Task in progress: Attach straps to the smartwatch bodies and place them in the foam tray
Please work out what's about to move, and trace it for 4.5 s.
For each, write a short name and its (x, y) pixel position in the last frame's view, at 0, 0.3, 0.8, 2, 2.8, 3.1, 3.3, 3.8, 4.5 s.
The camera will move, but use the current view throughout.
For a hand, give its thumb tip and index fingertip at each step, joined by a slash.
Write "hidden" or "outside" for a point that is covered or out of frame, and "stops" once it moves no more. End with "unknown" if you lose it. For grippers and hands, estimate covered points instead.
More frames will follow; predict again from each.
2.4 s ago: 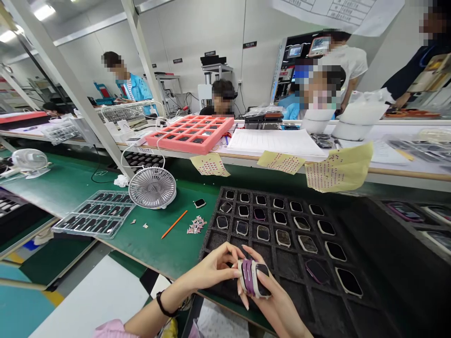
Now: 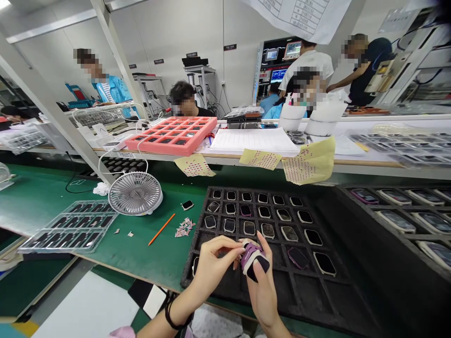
left hand: (243, 248)/(243, 250) (246, 251)/(250, 249) (235, 261)/(244, 248) (190, 230)/(194, 227) (243, 248)/(246, 244) (240, 247)/(244, 244) (243, 251)/(247, 248) (235, 260)/(247, 251) (188, 229)/(187, 229)
right hand: (255, 256)/(258, 236) (256, 258)/(264, 238) (251, 258)/(256, 237) (254, 250)/(254, 231) (257, 255)/(257, 233) (255, 258)/(260, 234) (255, 259)/(261, 235) (248, 257)/(256, 235) (253, 246)/(246, 230)

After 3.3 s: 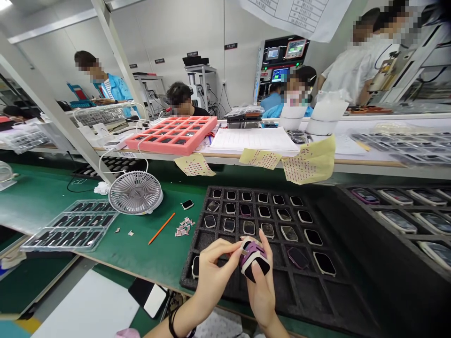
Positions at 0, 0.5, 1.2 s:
left hand: (242, 250)/(246, 248) (234, 259)/(246, 251) (188, 228)/(187, 229)
right hand: (253, 259)/(261, 234) (247, 256)/(255, 235) (252, 245)/(245, 229)

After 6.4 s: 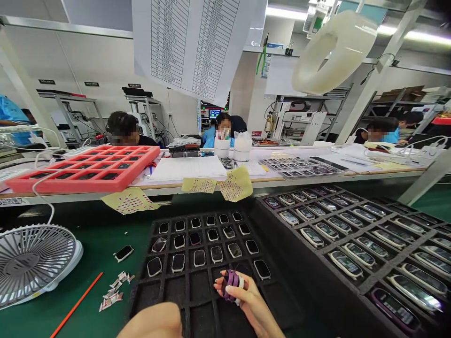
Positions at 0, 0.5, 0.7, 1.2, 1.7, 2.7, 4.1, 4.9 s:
stack of purple and cream smartwatch bodies: (233, 285) (233, 287) (230, 288) (201, 290) (195, 297) (201, 287) hidden hidden
right hand: (227, 289)/(222, 274) (227, 289)/(222, 274) (224, 291)/(220, 275) (190, 307)/(191, 285) (184, 310)/(183, 293) (203, 271)/(197, 269) (246, 266)/(245, 262) (240, 268)/(238, 264)

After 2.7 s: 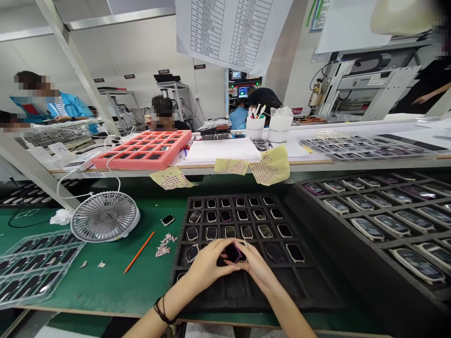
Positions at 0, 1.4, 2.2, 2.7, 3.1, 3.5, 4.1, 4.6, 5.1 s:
stack of white, purple and yellow smartwatch bodies: hidden hidden hidden hidden (246, 259) (234, 261) (233, 263) (238, 262) (236, 261)
silver smartwatch body: (180, 278) (185, 282) (184, 285) (181, 282) (216, 272) hidden hidden hidden hidden
left hand: (232, 266)/(234, 240) (184, 271)/(184, 266) (182, 289)/(187, 286) (184, 274)/(184, 272) (215, 258)/(219, 253) (223, 251)/(231, 246) (228, 258)/(228, 243) (167, 252)/(170, 249) (166, 254)/(170, 256)
right hand: (235, 241)/(229, 239) (277, 244)/(275, 241) (270, 245)/(267, 242) (269, 245)/(267, 241) (247, 248)/(241, 242) (237, 256)/(232, 245) (236, 255)/(229, 243) (242, 251)/(233, 246) (241, 248)/(231, 245)

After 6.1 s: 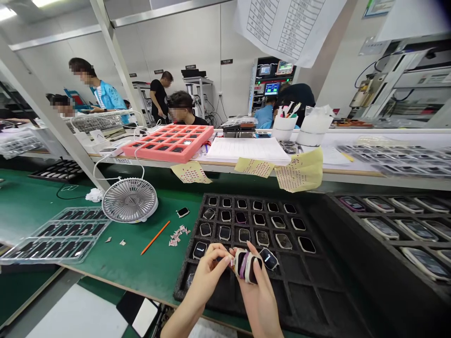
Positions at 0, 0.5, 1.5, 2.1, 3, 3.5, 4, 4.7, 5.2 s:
stack of white, purple and yellow smartwatch bodies: (246, 267) (254, 268) (255, 262) (241, 266) (234, 291) (231, 311) (246, 280) (243, 268) (244, 277)
left hand: (232, 254)/(232, 264) (240, 279)/(243, 254) (174, 237)/(174, 236) (204, 244)/(208, 237) (227, 296)/(227, 297) (231, 325)/(221, 293) (189, 229)/(188, 232) (205, 238)/(206, 237) (235, 278)/(245, 281)
right hand: (259, 257)/(248, 243) (259, 261)/(257, 246) (261, 252)/(254, 242) (249, 251)/(235, 246) (233, 273)/(219, 277) (228, 293)/(217, 290) (249, 264)/(236, 253) (249, 254)/(236, 247) (244, 257)/(232, 253)

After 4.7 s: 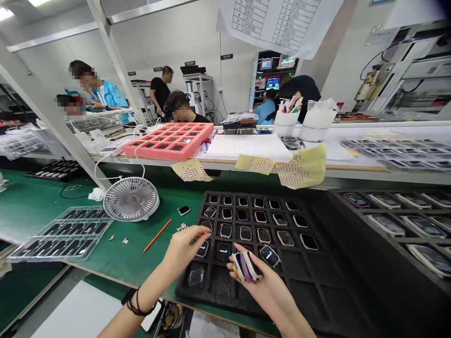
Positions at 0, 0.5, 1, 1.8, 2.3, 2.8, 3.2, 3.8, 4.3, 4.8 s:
stack of white, purple and yellow smartwatch bodies: (245, 267) (245, 276) (236, 297) (249, 260) (245, 259) (247, 274) (249, 281) (250, 277) (249, 277) (261, 282)
left hand: (206, 236)/(207, 235) (236, 277)/(246, 279) (238, 299)/(247, 291) (237, 271)/(251, 248) (236, 262)/(248, 246) (251, 285)/(257, 258) (248, 289)/(258, 267) (201, 256)/(208, 239) (190, 267)/(200, 249) (220, 269)/(230, 249)
right hand: (250, 253)/(237, 246) (245, 256)/(233, 252) (236, 272)/(222, 275) (244, 256)/(257, 231) (240, 258)/(255, 235) (245, 277)/(241, 264) (239, 287)/(238, 270) (242, 284)/(238, 267) (242, 283)/(238, 267) (254, 286)/(248, 270)

